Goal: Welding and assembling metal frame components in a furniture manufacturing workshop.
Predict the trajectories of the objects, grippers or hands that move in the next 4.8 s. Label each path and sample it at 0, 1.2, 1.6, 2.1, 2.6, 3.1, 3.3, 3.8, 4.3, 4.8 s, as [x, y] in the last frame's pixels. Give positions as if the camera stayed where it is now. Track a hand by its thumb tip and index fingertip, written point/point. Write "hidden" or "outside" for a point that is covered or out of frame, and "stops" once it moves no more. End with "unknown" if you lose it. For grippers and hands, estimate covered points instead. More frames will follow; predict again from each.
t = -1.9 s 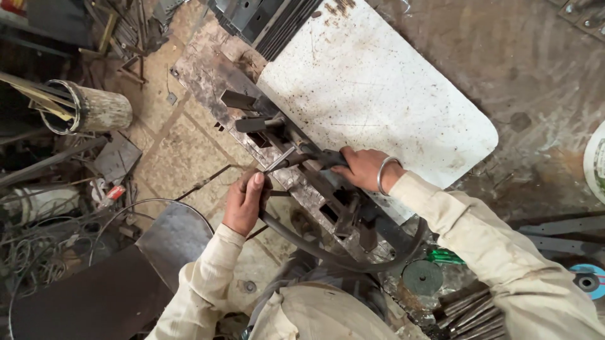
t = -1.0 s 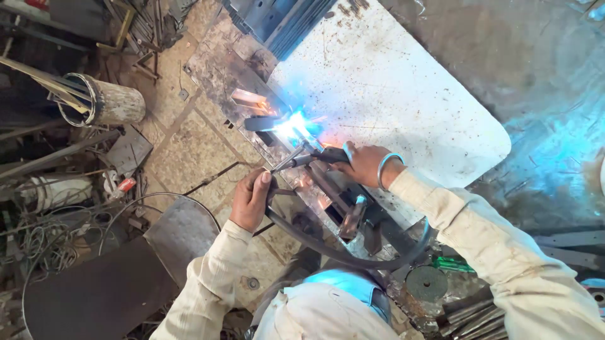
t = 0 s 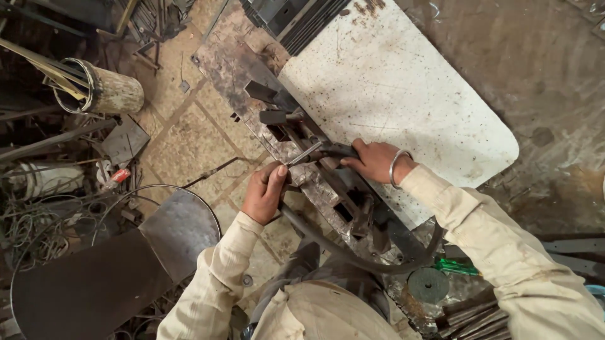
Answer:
MIG welding torch: [338, 150] [342, 149] [343, 152] [345, 150] [348, 149] [361, 144] [423, 132] [409, 158] [388, 194] [356, 250]
left hand: [284, 166]/[285, 183] [283, 173]/[281, 191] [280, 176]/[278, 194] [279, 175]/[278, 193] [282, 173]/[281, 190] [292, 167]/[292, 185] [307, 165]/[305, 181] [369, 249]/[376, 239] outside [308, 270]/[335, 249]
right hand: [344, 161]/[362, 153] [346, 162]/[363, 145] [346, 164]/[364, 147] [347, 164]/[366, 146] [350, 161]/[368, 148] [365, 155]/[374, 146] [429, 149]/[422, 150] outside unknown

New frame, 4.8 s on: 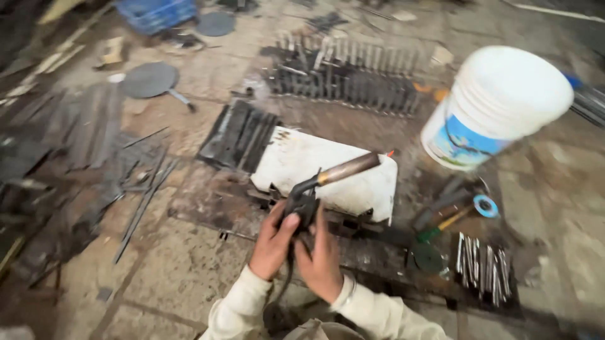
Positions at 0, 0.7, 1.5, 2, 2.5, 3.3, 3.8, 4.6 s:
MIG welding torch: [310, 186] [316, 257] [327, 266] [309, 273] [285, 243] [305, 235] [263, 240] [249, 236]
green-handled screwdriver with yellow shaft: [450, 221] [450, 221] [450, 221] [450, 221] [447, 182] [307, 218] [234, 219] [205, 215]
left hand: [298, 214]/[301, 202] [300, 253]/[312, 273] [313, 266]/[313, 265] [298, 279]/[298, 285] [271, 231]/[287, 247] [300, 218]/[308, 251] [250, 228]/[268, 248] [236, 228]/[247, 253]
right hand: [298, 237]/[322, 201] [405, 270]/[407, 252] [409, 277]/[408, 261] [432, 212]/[439, 210] [422, 191]/[424, 187] [389, 244]/[380, 227] [339, 244]/[323, 225] [318, 239]/[300, 221]

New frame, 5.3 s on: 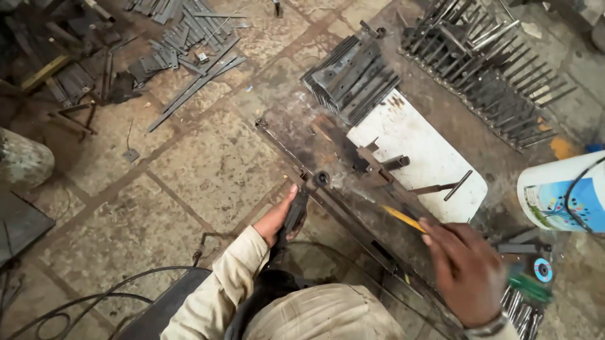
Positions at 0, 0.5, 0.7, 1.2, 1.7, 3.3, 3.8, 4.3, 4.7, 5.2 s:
MIG welding torch: [301, 196] [310, 204] [313, 205] [304, 203] [306, 200] [278, 182] [269, 192] [381, 259] [486, 321] outside
green-handled screwdriver with yellow shaft: [430, 232] [450, 256] [459, 254] [427, 224] [399, 226] [405, 249] outside [486, 300] [510, 304] [510, 304]
left hand: [293, 186]/[300, 218] [304, 191]/[309, 217] [306, 192]/[309, 220] [303, 193]/[301, 226] [299, 189]/[305, 220] [271, 180]/[259, 183] [261, 190]/[262, 210] unknown
right hand: [432, 237]/[429, 221] [459, 262]/[447, 247] [462, 261]/[449, 245] [419, 223]/[416, 215] [400, 229]/[397, 220] [410, 256]/[406, 260] outside [468, 303]/[476, 308] outside/[473, 321] outside

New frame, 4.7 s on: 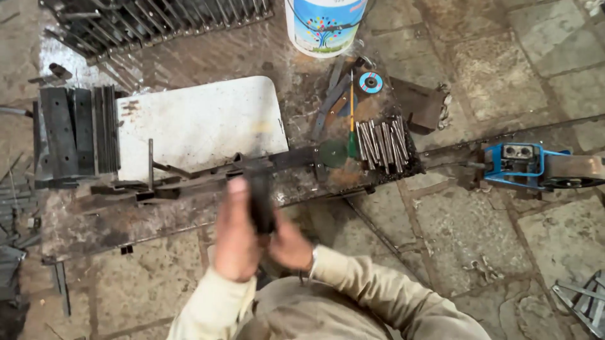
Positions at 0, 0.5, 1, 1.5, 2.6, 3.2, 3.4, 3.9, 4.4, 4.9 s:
MIG welding torch: [260, 198] [434, 173] [334, 157] [308, 129] [324, 120] stops
steel clamping jig with T-handle screw: [189, 185] [189, 185] [189, 185] [189, 185] [202, 184] [206, 176] [208, 179] [216, 175] [211, 180] [213, 167]
left hand: [221, 187]/[249, 182] [180, 214]/[202, 216] [161, 225]/[180, 221] [131, 246]/[148, 237] [154, 191]/[147, 180] [153, 186]/[146, 174] [157, 187]/[151, 174] [156, 185]/[146, 173] [152, 190]/[144, 178] [156, 172]/[144, 158]
right hand: [261, 239]/[261, 204] [443, 201]/[457, 192] [337, 173]/[349, 167] [312, 149]/[322, 136] [196, 174]/[191, 159] [220, 159]/[227, 131] [190, 168]/[187, 148] [250, 182]/[251, 176] [237, 195]/[245, 186] [267, 202]/[274, 199]

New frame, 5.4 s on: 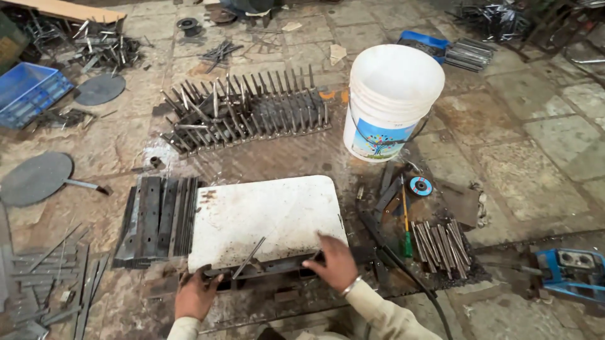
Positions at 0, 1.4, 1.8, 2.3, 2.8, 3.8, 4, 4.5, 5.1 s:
flat steel bracket with two welded rods: [269, 264] [269, 264] [269, 264] [269, 264] [287, 262] [259, 191] [260, 188] [262, 200] [259, 200]
steel clamping jig with T-handle screw: [265, 271] [264, 277] [264, 277] [269, 257] [263, 245] stops
left hand: [221, 275]/[207, 267] [198, 316]/[207, 320] [177, 312]/[184, 310] [243, 233]/[246, 230] [279, 273]/[285, 272] [258, 204]/[256, 204] [247, 216]/[239, 221] [239, 249]/[235, 256] [236, 252]/[228, 261]
right hand: [309, 258]/[322, 232] [371, 245]/[376, 244] [354, 264]/[359, 262] [302, 248]/[300, 241] [305, 277]/[307, 271] [309, 228]/[315, 223] [307, 227]/[315, 225] [309, 232]/[316, 233] [310, 233]/[318, 233]

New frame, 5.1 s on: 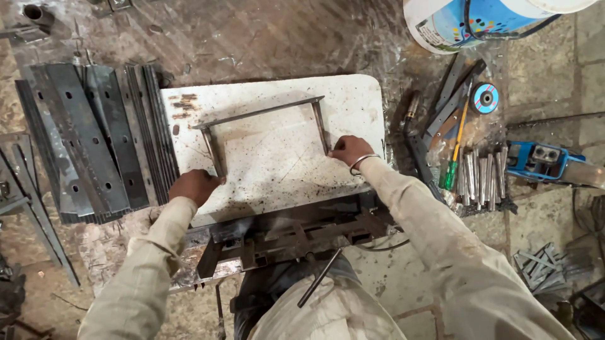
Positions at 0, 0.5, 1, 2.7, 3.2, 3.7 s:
flat steel bracket with two welded rods: [260, 112] [262, 112] [257, 113] outside outside outside
left hand: [224, 180]/[213, 186] [227, 179]/[216, 183] [215, 168]/[206, 179] unknown
right hand: [329, 155]/[338, 152] [327, 157]/[338, 154] [331, 140]/[340, 144] unknown

